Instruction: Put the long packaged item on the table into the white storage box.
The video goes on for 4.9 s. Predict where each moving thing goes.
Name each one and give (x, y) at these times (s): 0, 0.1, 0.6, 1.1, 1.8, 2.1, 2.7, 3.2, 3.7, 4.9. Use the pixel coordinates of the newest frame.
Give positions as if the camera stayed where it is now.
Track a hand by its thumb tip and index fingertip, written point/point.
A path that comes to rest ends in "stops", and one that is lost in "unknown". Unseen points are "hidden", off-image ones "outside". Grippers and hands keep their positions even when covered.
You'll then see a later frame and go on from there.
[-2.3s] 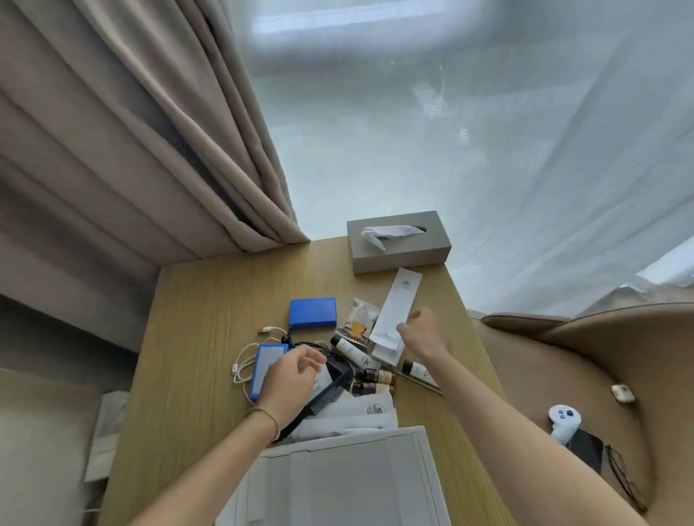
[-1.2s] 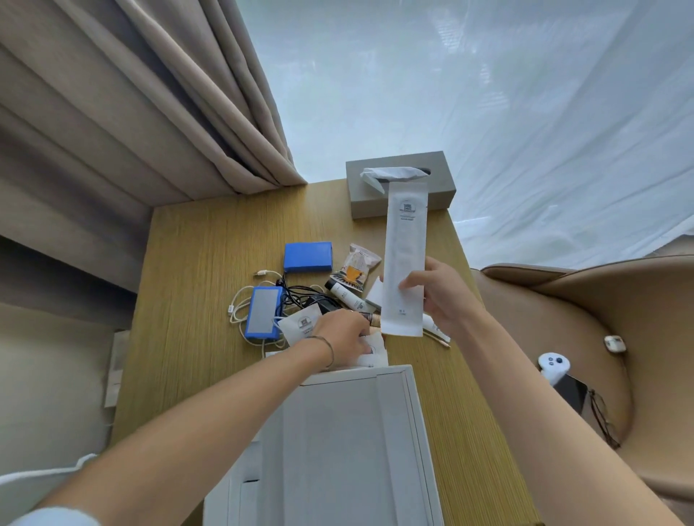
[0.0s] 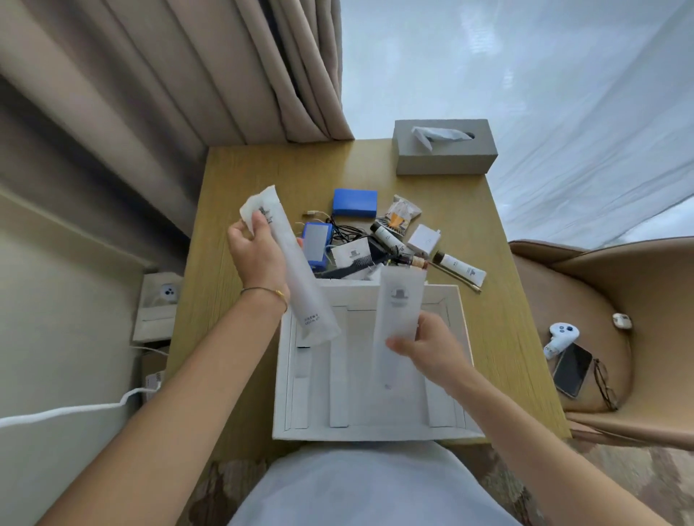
long white amenity packet: (397, 328) (385, 354) (367, 363) stops
long white dental kit packet: (291, 267) (283, 282) (310, 327) (362, 352) (403, 364) (403, 365) (397, 350) stops
long white dental kit packet: (349, 281) (349, 281) (349, 281) (349, 281) (349, 281) (349, 281) (349, 281) (358, 286) (386, 263) (397, 293)
small white sachet: (351, 254) (351, 254) (351, 254) (351, 254) (351, 254) (351, 254) (351, 254) (351, 254) (345, 262) (341, 225)
left hand: (255, 212)/(260, 219) (248, 231)/(249, 236) (296, 294)/(279, 276) (355, 316)/(358, 306) (400, 334)/(399, 326) (400, 341)/(389, 320) (366, 308)/(379, 304) (333, 265)/(347, 263) (321, 244)/(336, 243) (321, 208)/(317, 215)
right hand: (387, 339)/(385, 325) (376, 353)/(373, 335) (364, 359)/(365, 355) (406, 333)/(404, 347) (426, 329)/(414, 334) (420, 304)/(407, 308) (380, 269)/(374, 271) (376, 279)/(376, 283) (384, 265)/(396, 257) (397, 290)/(392, 281)

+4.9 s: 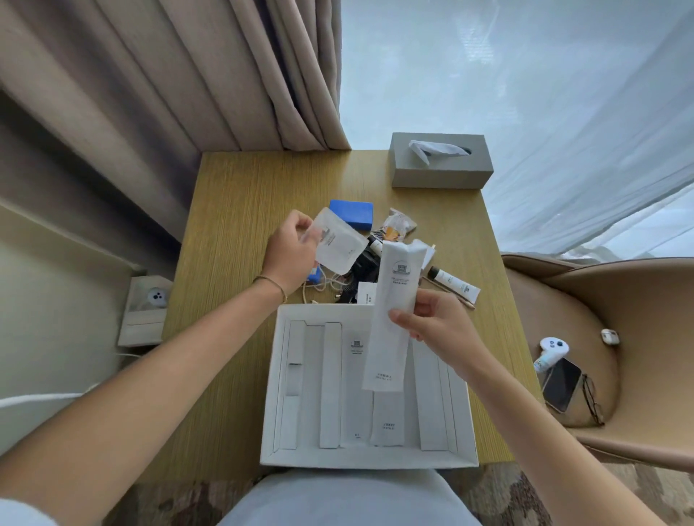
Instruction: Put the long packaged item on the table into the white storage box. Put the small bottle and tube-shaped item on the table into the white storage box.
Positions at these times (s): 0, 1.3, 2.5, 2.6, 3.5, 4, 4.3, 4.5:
long white dental kit packet: (393, 317) (355, 391) (374, 369) stops
small white sachet: (336, 241) (314, 331) (391, 412) (391, 412) (393, 422) stops
small white sachet: (368, 293) (368, 293) (368, 293) (368, 293) (368, 293) (400, 300) (388, 276) (366, 260)
left hand: (316, 225)/(313, 231) (307, 330)/(303, 320) (392, 404)/(393, 382) (396, 400)/(395, 375) (389, 272)/(400, 268) (395, 300)/(396, 291) (388, 278)/(380, 270) (365, 258)/(355, 256)
right hand: (392, 312)/(388, 302) (357, 376)/(373, 397) (410, 337)/(406, 349) (413, 337)/(408, 349) (445, 269)/(439, 275) (444, 272)/(438, 277) (428, 279)/(420, 280) (409, 296)/(399, 290)

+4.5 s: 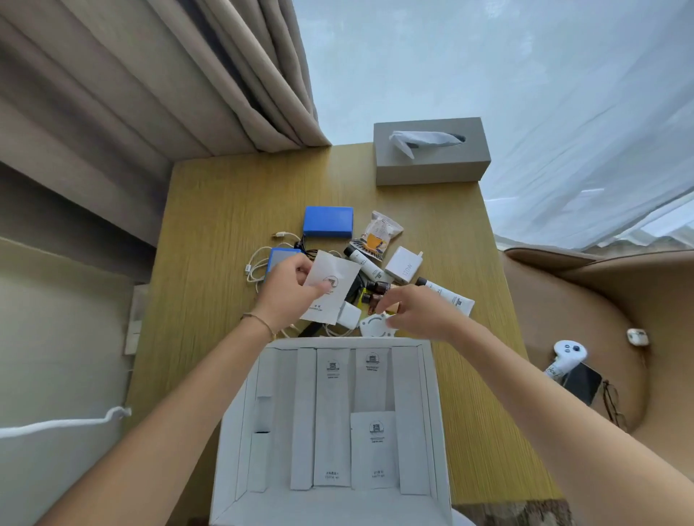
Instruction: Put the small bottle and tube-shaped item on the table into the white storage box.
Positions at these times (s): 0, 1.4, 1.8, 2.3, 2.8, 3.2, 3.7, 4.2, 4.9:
small white sachet: (329, 287) (342, 385) (362, 389) (368, 387) stops
white rounded plug-in device: (376, 325) (403, 297) (405, 328) (348, 357) (291, 384) (281, 378) stops
small white USB charger: (348, 316) (348, 316) (348, 316) (348, 316) (348, 316) (348, 316) (348, 316) (348, 316) (368, 303)
white tube with black cap: (448, 297) (448, 297) (448, 297) (448, 297) (448, 297) (448, 297) (448, 297) (448, 297) (435, 290)
left hand: (329, 283)/(317, 282) (340, 378)/(343, 357) (353, 395)/(353, 377) (321, 379)/(327, 361) (203, 378)/(214, 369) (193, 384)/(202, 375) (226, 359)/(236, 353) (324, 304)/(341, 302) (350, 322)/(373, 308)
right hand: (386, 319)/(375, 312) (402, 279)/(394, 295) (409, 308)/(399, 329) (349, 364)/(347, 351) (286, 388)/(297, 386) (278, 375)/(297, 387) (271, 362)/(295, 380) (364, 305)/(368, 316) (450, 288)/(443, 295)

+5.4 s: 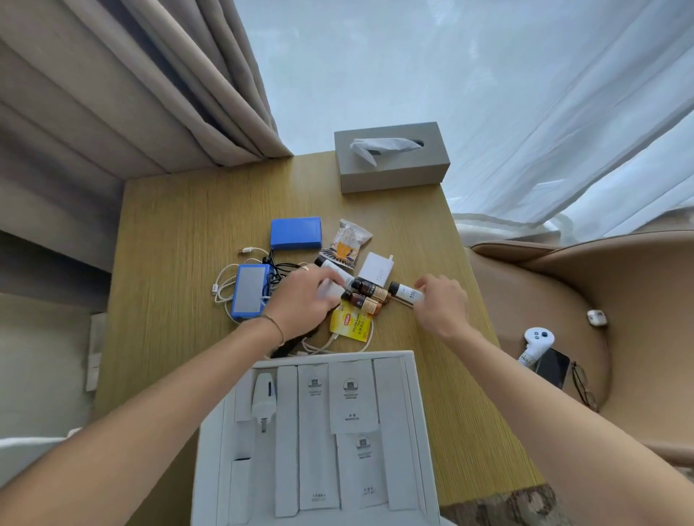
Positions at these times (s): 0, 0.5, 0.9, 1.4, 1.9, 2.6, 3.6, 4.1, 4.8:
small white USB charger: (331, 291) (299, 309) (280, 367) (274, 444) hidden hidden (263, 451) stops
white tube with black cap: (411, 294) (407, 299) (395, 278) (336, 375) (314, 443) (302, 411) stops
white tube with black cap: (336, 271) (336, 271) (336, 271) (336, 271) (336, 271) (336, 271) (336, 271) (336, 271) (353, 280)
small amber bottle: (372, 290) (372, 290) (372, 290) (372, 290) (372, 290) (372, 290) (372, 290) (367, 289) (387, 277)
left hand: (337, 292)/(345, 282) (295, 301)/(302, 292) (283, 354)/(283, 355) (280, 449)/(271, 434) (273, 445)/(263, 417) (274, 423)/(274, 416) (313, 298)/(319, 292) (326, 281)/(330, 279) (332, 276)/(346, 263)
right hand: (423, 298)/(418, 285) (407, 306)/(415, 303) (383, 295)/(389, 299) (311, 363)/(321, 387) (288, 425)/(317, 445) (306, 395)/(309, 410) (384, 290)/(379, 289) (375, 286)/(373, 284) (381, 275)/(380, 281)

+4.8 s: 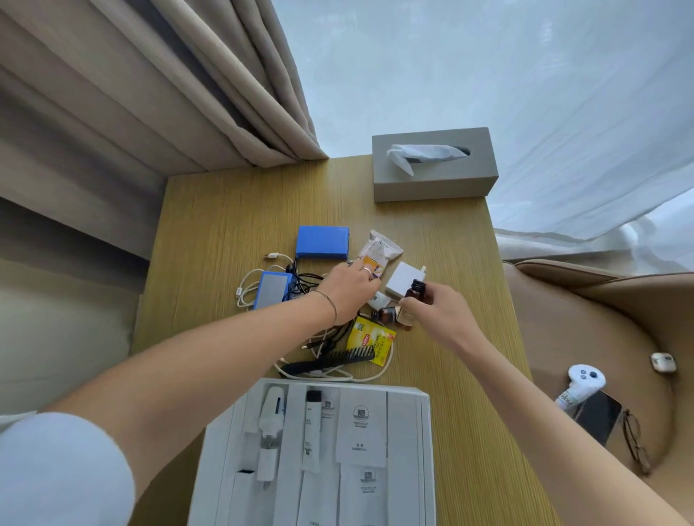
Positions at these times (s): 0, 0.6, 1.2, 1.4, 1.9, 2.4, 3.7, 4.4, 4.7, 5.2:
white tube with black cap: (376, 298) (380, 284) (317, 320) (307, 374) (304, 467) (317, 480) (311, 483) stops
small amber bottle: (411, 304) (410, 316) (390, 350) (385, 378) (358, 448) (345, 478) (336, 499) stops
small amber bottle: (388, 316) (388, 316) (388, 316) (388, 316) (388, 316) (388, 316) (388, 316) (388, 316) (382, 312) (401, 281)
left hand: (354, 292)/(371, 279) (365, 279)/(371, 270) (327, 338)/(317, 292) (318, 384)/(307, 345) (307, 469)/(306, 443) (317, 483)/(319, 448) (290, 424)/(307, 399) (311, 335)/(326, 316) (322, 317)/(333, 299) (364, 276)/(374, 243)
right hand: (405, 300)/(404, 306) (403, 306)/(401, 313) (371, 346)/(379, 361) (362, 379)/(378, 393) (333, 436)/(337, 456) (322, 477)/(341, 481) (335, 407)/(343, 413) (396, 322)/(387, 309) (399, 319)/(392, 311) (393, 284)/(394, 286)

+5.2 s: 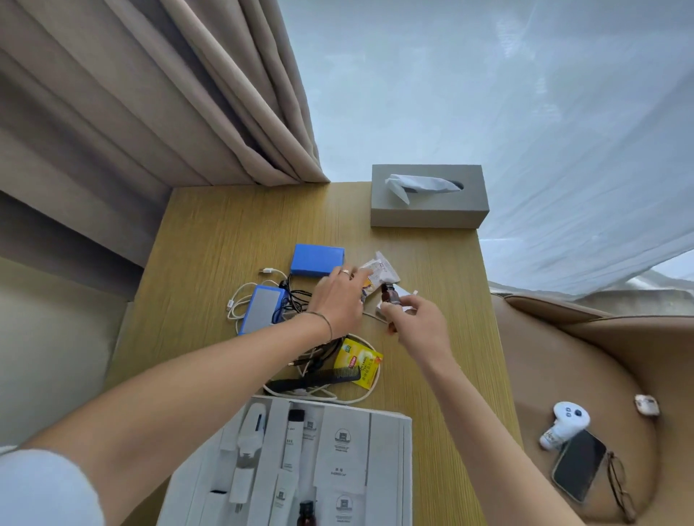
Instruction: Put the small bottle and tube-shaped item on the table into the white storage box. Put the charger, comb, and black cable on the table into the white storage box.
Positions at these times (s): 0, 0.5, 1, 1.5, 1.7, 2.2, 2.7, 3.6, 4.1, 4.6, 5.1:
small amber bottle: (391, 303) (406, 325) (384, 346) (347, 436) (342, 503) outside outside stops
drink packet with orange cup picture: (376, 273) (387, 273) (365, 273) (311, 347) (299, 412) (296, 470) (322, 447) stops
yellow Lipton tea bag: (357, 362) (357, 362) (357, 362) (357, 362) (357, 362) (357, 362) (357, 362) (357, 362) (355, 364) (396, 329) (451, 330)
left hand: (356, 297)/(368, 265) (382, 283)/(381, 246) (361, 285)/(362, 252) (316, 369)/(304, 315) (303, 438)/(290, 351) (303, 487)/(300, 433) (343, 451)/(300, 415) (297, 373)/(310, 358) (277, 354)/(290, 350) (343, 324)/(354, 321) (409, 317)/(396, 275)
right hand: (383, 305)/(384, 307) (399, 322)/(402, 323) (374, 332)/(375, 339) (336, 434)/(341, 413) (326, 503)/(335, 488) outside (337, 503)/(343, 513) (362, 360)/(357, 348) (347, 375)/(360, 344) (389, 331)/(396, 325) (445, 322)/(447, 322)

